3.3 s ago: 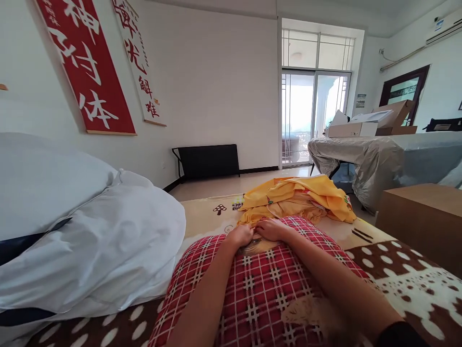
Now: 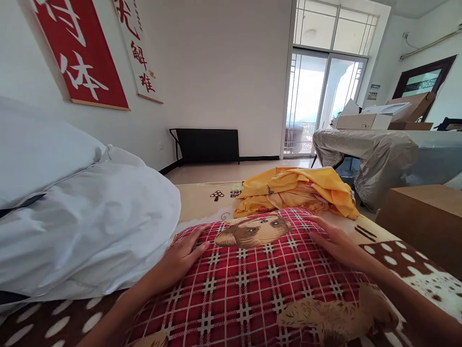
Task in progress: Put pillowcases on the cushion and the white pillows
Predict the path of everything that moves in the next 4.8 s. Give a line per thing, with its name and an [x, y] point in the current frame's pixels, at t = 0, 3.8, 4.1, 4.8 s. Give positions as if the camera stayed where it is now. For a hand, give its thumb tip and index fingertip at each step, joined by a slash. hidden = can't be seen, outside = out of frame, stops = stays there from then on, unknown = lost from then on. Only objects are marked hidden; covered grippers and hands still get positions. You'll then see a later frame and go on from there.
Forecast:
red plaid cushion: [256, 284] outside hidden hidden
left hand: [205, 243]/[206, 229] [241, 222]/[248, 219] [246, 225]/[255, 221] [243, 235]/[247, 238]

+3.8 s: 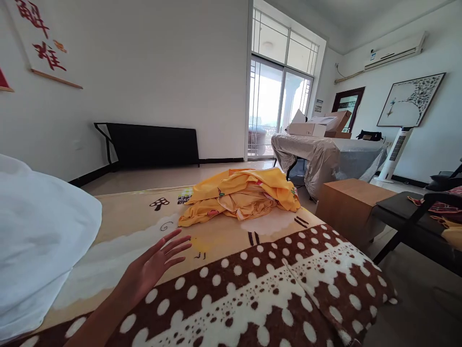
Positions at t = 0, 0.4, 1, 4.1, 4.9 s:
yellow pillowcase with carrot print: [249, 181] [249, 181] [245, 182] [163, 296] [202, 297]
left hand: [165, 235]/[182, 230] [169, 238]/[187, 231] [169, 249]/[176, 251] unknown

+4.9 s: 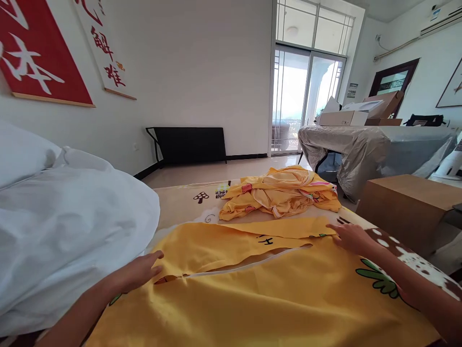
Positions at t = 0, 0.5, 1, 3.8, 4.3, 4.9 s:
yellow pillowcase with carrot print: [256, 289] [251, 267] [242, 268] [251, 269] [249, 274] [250, 266]
left hand: [159, 265]/[163, 258] [214, 232]/[207, 224] [209, 228]/[208, 221] [172, 243]/[168, 243] unknown
right hand: [337, 238]/[328, 228] [299, 218]/[295, 218] [284, 199]/[285, 197] [287, 219]/[285, 213] [301, 215]/[301, 207] [301, 214]/[301, 207]

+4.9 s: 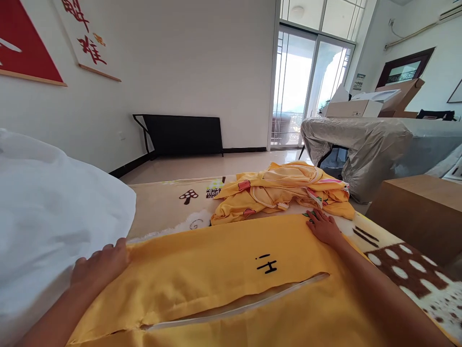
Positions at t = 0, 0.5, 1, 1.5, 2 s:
yellow pillowcase with carrot print: [245, 294] [244, 290] [248, 285] [233, 305] [237, 303]
left hand: [123, 254]/[125, 251] [261, 231]/[260, 222] [199, 215]/[203, 216] [234, 246]/[237, 233] [136, 286]/[145, 267]
right hand: [309, 222]/[308, 211] [309, 221]/[309, 211] [310, 220]/[309, 211] [248, 235]/[245, 226] [309, 237]/[307, 227]

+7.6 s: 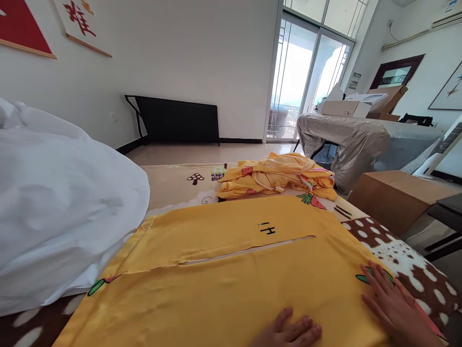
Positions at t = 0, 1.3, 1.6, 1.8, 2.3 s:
right hand: [362, 301]/[359, 270] [369, 307]/[362, 277] [290, 312]/[275, 275] [271, 291]/[261, 262] [318, 260]/[312, 241]

